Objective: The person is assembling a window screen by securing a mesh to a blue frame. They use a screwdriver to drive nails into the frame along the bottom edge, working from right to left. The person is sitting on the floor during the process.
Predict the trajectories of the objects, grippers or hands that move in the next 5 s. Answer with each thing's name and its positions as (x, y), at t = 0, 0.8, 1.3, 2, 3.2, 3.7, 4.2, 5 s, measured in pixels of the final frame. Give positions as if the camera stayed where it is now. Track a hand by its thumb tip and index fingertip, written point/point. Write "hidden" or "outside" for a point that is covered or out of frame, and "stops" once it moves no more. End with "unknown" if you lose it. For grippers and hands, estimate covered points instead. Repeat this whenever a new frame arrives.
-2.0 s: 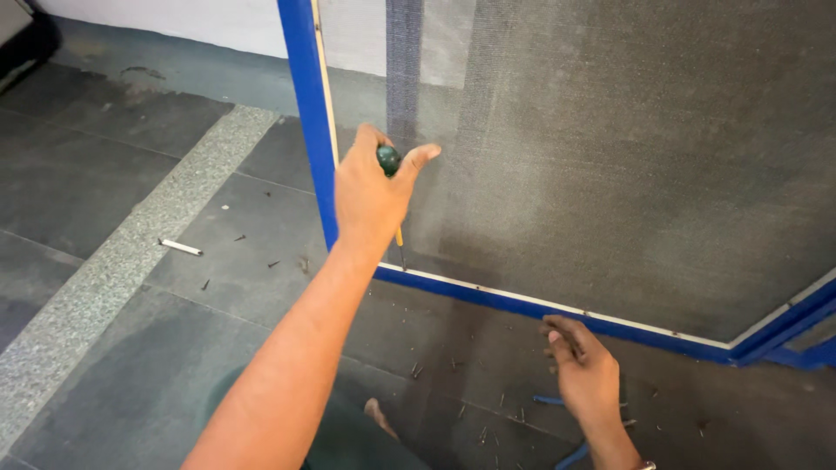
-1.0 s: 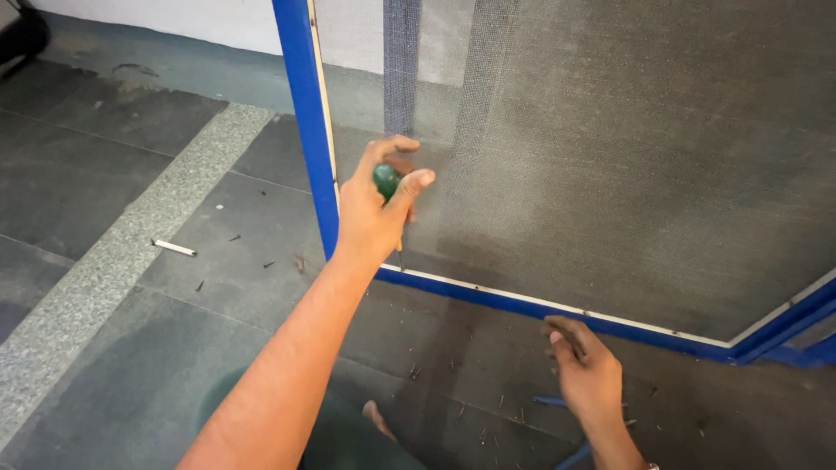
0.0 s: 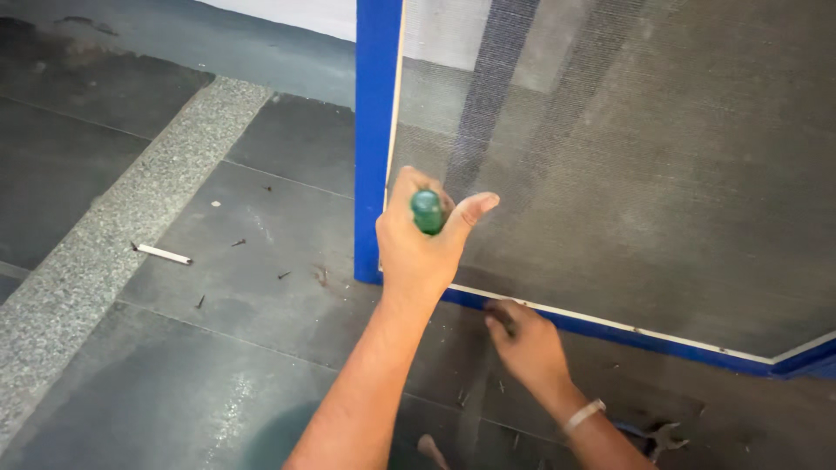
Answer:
green-handled screwdriver with yellow shaft: (427, 222) (252, 189) (259, 187) (329, 121) (372, 293) (484, 354) (488, 355) (817, 350)
blue-framed mesh window screen: (607, 163) (607, 163) (607, 163) (650, 81) (645, 23) (526, 63) (517, 85) (613, 150)
left hand: (500, 203)/(439, 198) (285, 144)/(276, 138) (283, 155)/(272, 144) (332, 2)/(326, 8) (372, 208)/(371, 225) (491, 276)/(493, 286) (497, 276)/(495, 279) (509, 331)/(491, 287)
right hand: (491, 321)/(493, 305) (440, 280)/(457, 290) (451, 302)/(453, 290) outside unknown

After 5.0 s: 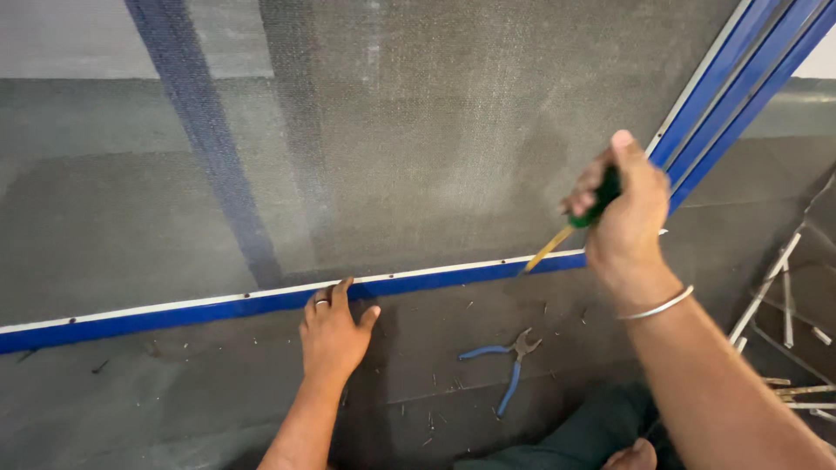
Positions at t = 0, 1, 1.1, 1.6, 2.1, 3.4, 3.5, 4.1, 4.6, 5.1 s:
green-handled screwdriver with yellow shaft: (570, 230) (562, 218) (562, 221) (554, 204) (583, 210) (574, 190) (584, 202) (566, 211) (561, 231) (547, 226)
blue-framed mesh window screen: (333, 117) (378, 113) stops
right hand: (620, 143)/(600, 182) (608, 151)/(594, 189) (601, 151)/(601, 198) (591, 115)/(585, 166) (659, 117)/(633, 150) (626, 101)/(623, 143) (680, 123)/(639, 149) (628, 118)/(605, 160) (621, 161)/(597, 185) (576, 152)/(571, 186)

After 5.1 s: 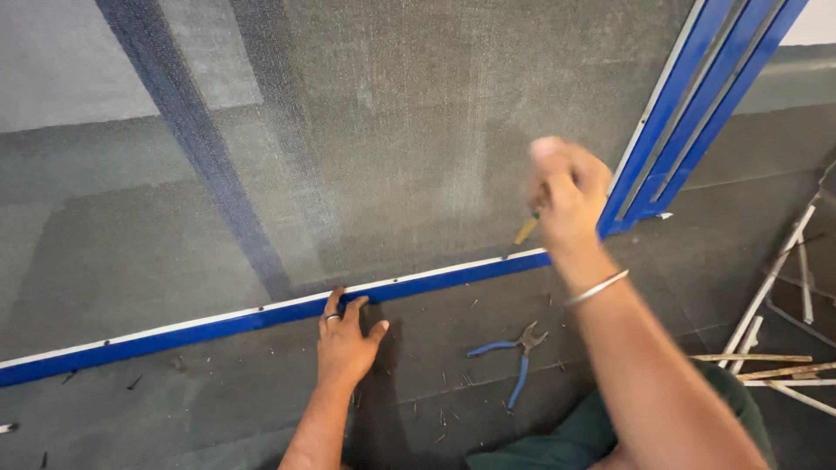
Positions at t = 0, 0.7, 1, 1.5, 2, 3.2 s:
green-handled screwdriver with yellow shaft: (534, 219) (562, 181) (546, 183) (532, 191) (539, 180) (554, 197)
right hand: (554, 145)/(555, 178) (613, 76)/(595, 115) (560, 98)/(572, 134) (542, 95)/(542, 136) (535, 105)/(567, 127) (589, 186)/(595, 178)

